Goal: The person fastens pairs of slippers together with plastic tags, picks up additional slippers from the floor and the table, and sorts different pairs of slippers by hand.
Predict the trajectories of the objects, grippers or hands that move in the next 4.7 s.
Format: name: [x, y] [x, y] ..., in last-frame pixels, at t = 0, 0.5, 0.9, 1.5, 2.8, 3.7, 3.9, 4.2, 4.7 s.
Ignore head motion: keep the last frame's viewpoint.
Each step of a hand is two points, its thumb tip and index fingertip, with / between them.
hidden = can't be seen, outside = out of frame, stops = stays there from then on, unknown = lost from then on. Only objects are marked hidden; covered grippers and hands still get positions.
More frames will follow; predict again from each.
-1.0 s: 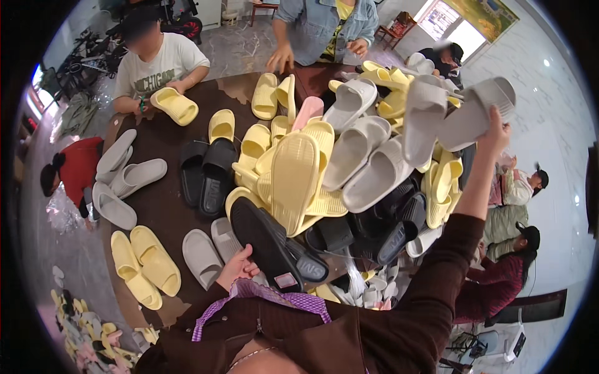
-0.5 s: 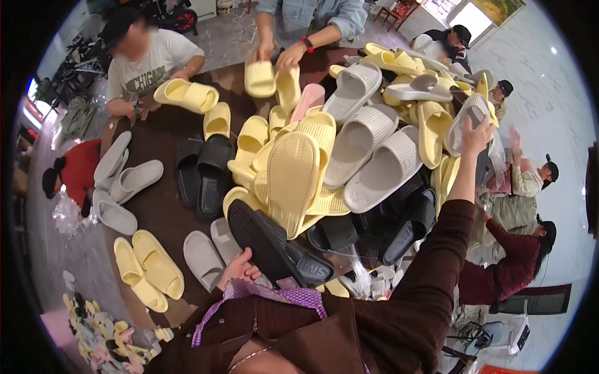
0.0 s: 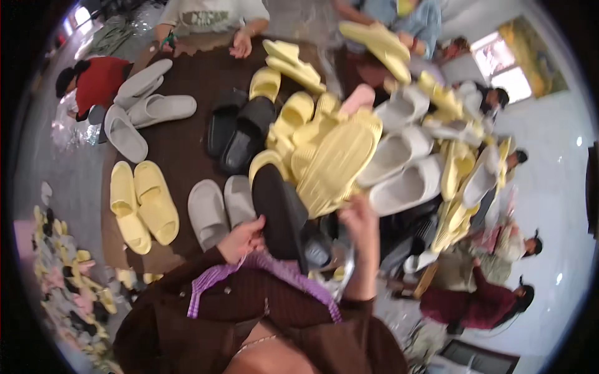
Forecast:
pair of black slippers: [281, 217] [277, 214] [279, 209] [285, 204] [287, 207] [364, 176] [373, 174] [406, 131] [501, 117]
pair of yellow slippers: [339, 164] [335, 160] [328, 161] [316, 168] [321, 156] [417, 100] [420, 100] [445, 81] [532, 137]
left hand: [261, 218]/[264, 224] [259, 217]/[261, 221] [257, 211]/[262, 216] [264, 199]/[273, 207] [259, 210]/[269, 212] [240, 214]/[249, 215] [243, 212]/[250, 212] [246, 208]/[253, 209] [268, 205]/[274, 207]
right hand: [345, 209]/[354, 194] [320, 199]/[332, 190] [323, 207]/[336, 192] [303, 219]/[305, 199] [327, 196]/[335, 188] [428, 150]/[436, 141] [434, 144]/[438, 133] [449, 118]/[451, 112] [520, 136]/[521, 135]

